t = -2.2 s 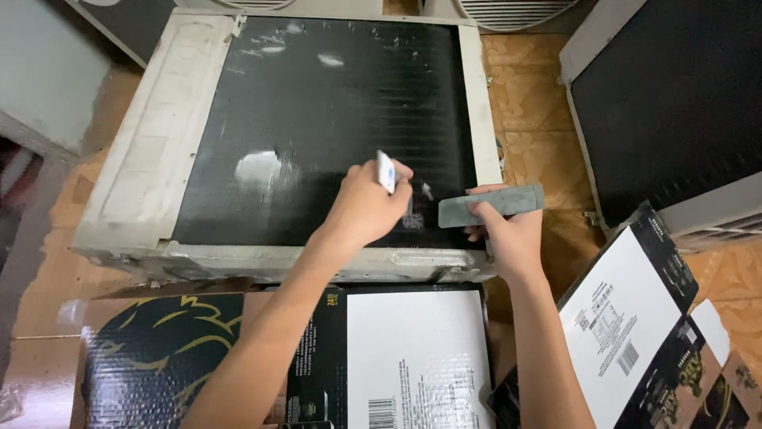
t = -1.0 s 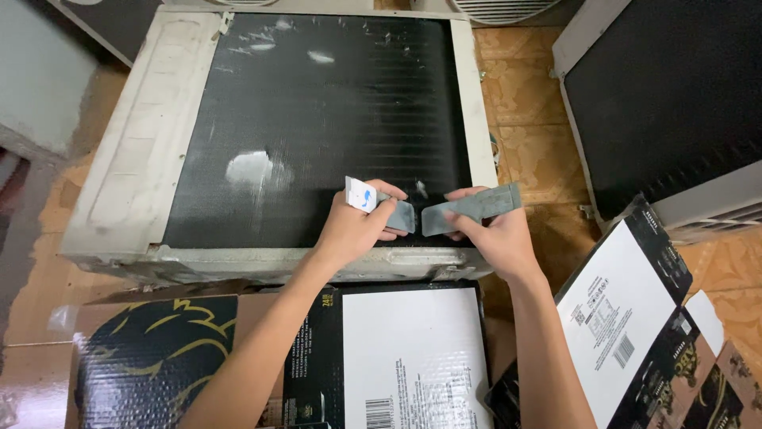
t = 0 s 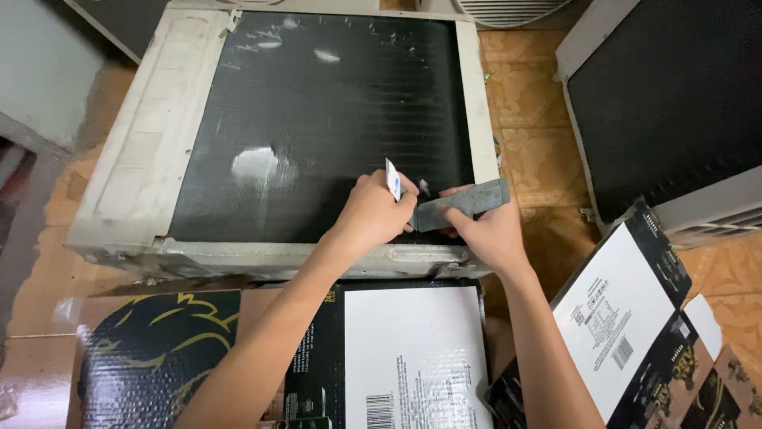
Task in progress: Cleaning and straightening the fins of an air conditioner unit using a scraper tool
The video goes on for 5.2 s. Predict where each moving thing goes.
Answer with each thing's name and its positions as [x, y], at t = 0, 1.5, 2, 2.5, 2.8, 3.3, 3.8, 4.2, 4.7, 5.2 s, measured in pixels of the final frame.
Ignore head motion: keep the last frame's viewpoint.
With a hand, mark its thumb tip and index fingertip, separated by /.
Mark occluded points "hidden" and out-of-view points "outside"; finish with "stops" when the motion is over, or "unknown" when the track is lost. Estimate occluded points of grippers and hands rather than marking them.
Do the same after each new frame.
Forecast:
metal scraper with white label: [396, 191] [394, 196] [395, 194] [399, 193] [404, 190] [388, 171] [339, 194] [315, 198] [317, 203] [318, 210]
plain grey metal scraper: [462, 205] [471, 203] [464, 201] [461, 201] [456, 195] [516, 175] [497, 194] [497, 190] [503, 193] [506, 192]
left hand: [410, 197]/[409, 198] [416, 199]/[419, 190] [407, 196]/[413, 189] [407, 198]/[411, 195] [412, 196]/[420, 189] [406, 165]/[420, 152] [361, 183]/[362, 171] [339, 192]/[324, 178] [332, 192]/[323, 180] [336, 195]/[338, 180]
right hand: [446, 215]/[441, 199] [451, 203]/[448, 197] [444, 207]/[440, 196] [445, 208]/[437, 201] [431, 200]/[432, 215] [489, 173]/[482, 168] [474, 182]/[470, 183] [477, 180]/[474, 178] [483, 180]/[477, 181] [486, 183]/[480, 183]

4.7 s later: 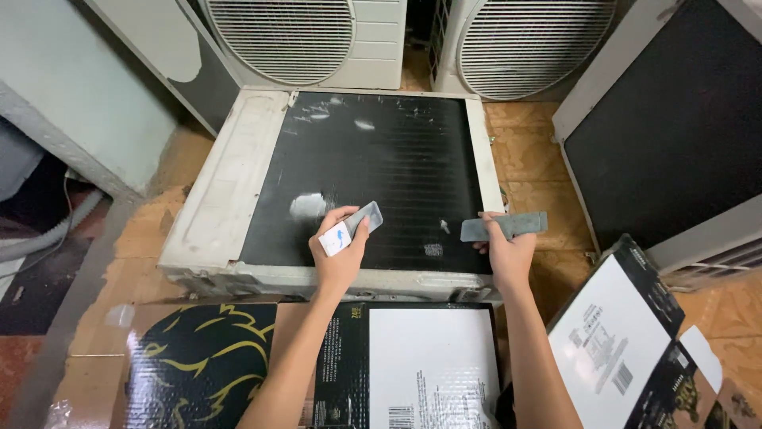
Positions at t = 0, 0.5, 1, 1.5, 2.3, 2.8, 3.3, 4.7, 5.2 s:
metal scraper with white label: [351, 229] [355, 233] [364, 235] [281, 206] [290, 206] [284, 198] [285, 196] [429, 192] [431, 193]
plain grey metal scraper: [505, 226] [507, 225] [507, 223] [508, 222] [508, 222] [506, 217] [517, 214] [522, 222] [519, 221]
left hand: [364, 221]/[357, 211] [369, 221]/[372, 209] [364, 235]/[377, 209] [272, 236]/[281, 155] [274, 231]/[282, 166] [277, 220]/[264, 156] [286, 214]/[279, 160] [458, 194]/[442, 203] [460, 197]/[440, 202]
right hand: [487, 216]/[483, 217] [490, 218]/[485, 218] [488, 215]/[491, 214] [489, 213]/[489, 213] [490, 212]/[490, 211] [489, 211]/[491, 202] [502, 210]/[504, 201] [508, 214]/[508, 209] [505, 213]/[507, 208]

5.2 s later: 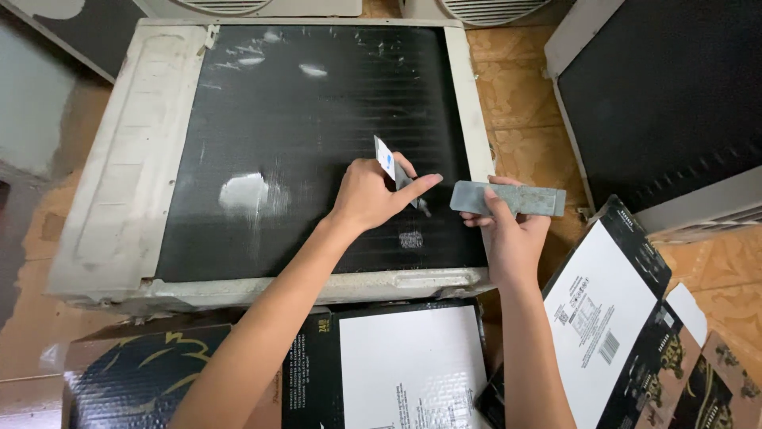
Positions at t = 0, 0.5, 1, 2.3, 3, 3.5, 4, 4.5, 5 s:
left hand: [435, 177]/[411, 181] [437, 181]/[411, 181] [440, 186]/[411, 183] [439, 187]/[410, 184] [437, 187]/[410, 186] [440, 187]/[409, 185] [441, 188]/[411, 181] [442, 195]/[410, 181] [440, 199]/[409, 179]

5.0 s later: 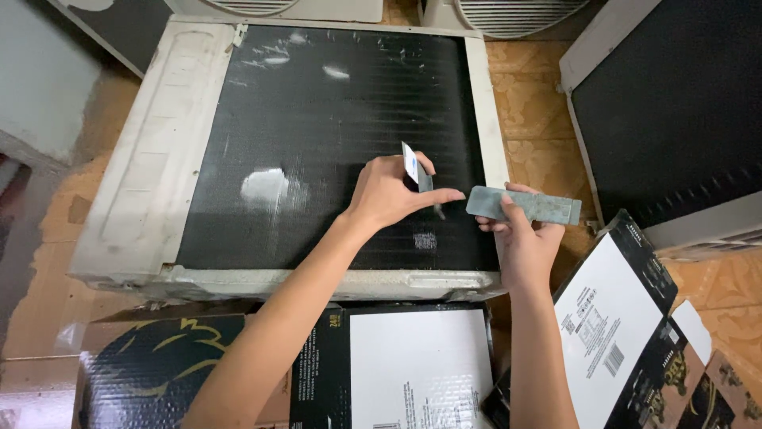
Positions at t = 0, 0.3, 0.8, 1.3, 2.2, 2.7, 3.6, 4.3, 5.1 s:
metal scraper with white label: [418, 172] [418, 171] [419, 171] [427, 172] [431, 168] [432, 161] [436, 159] [423, 162] [422, 163]
plain grey metal scraper: [524, 206] [523, 205] [525, 206] [522, 206] [476, 186] [470, 180] [512, 158] [511, 184] [507, 186]
left hand: [457, 201]/[426, 180] [456, 198]/[427, 178] [457, 199]/[426, 178] [464, 199]/[429, 183] [468, 196]/[428, 190] [440, 166]/[429, 178] [430, 171]/[429, 175] stops
right hand: [508, 197]/[510, 188] [508, 197]/[510, 188] [508, 196]/[511, 188] [507, 196]/[509, 187] [449, 186]/[454, 177] [439, 184]/[461, 200] [493, 151]/[484, 164] [493, 174]/[491, 173] [489, 175]/[489, 178]

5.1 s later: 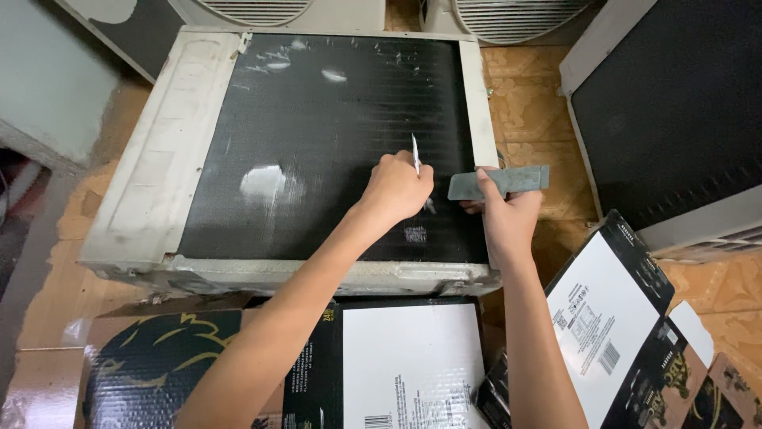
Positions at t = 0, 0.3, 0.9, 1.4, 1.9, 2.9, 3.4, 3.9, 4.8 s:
plain grey metal scraper: [499, 182] [488, 186] [470, 191] [468, 192] [473, 191] [466, 190] [510, 186] [506, 184] [473, 193]
right hand: [481, 172]/[482, 175] [461, 183]/[466, 179] [450, 195]/[448, 191] [449, 196]/[446, 188] [455, 191]/[450, 189] [449, 191]/[443, 187] [497, 176]/[492, 174] [493, 173]/[488, 172] [450, 194]/[449, 194]

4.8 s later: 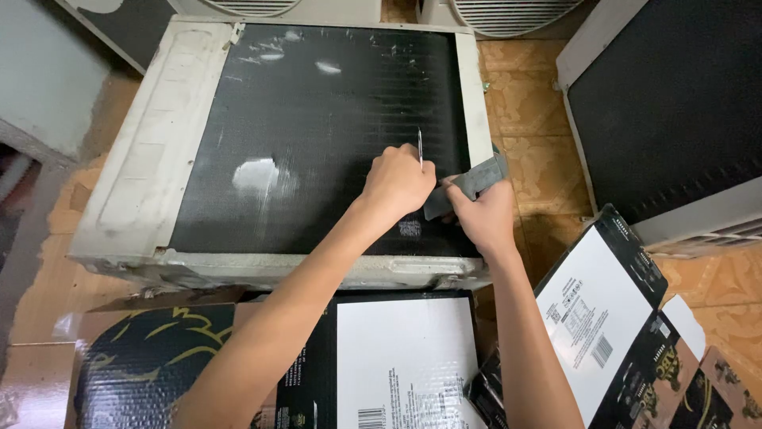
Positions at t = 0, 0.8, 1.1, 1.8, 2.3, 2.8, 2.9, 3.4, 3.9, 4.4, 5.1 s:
plain grey metal scraper: [466, 186] [453, 177] [454, 175] [461, 178] [465, 180] [462, 180] [462, 178] [471, 180] [502, 180] [495, 177] [461, 183]
right hand: [443, 187]/[441, 188] [442, 183]/[450, 201] [443, 178]/[456, 209] [442, 174]/[443, 203] [435, 170]/[447, 206] [434, 170]/[452, 204] [434, 170]/[447, 199] [452, 172]/[444, 185] [490, 164]/[481, 171] [481, 165]/[475, 176] [440, 179]/[441, 191]

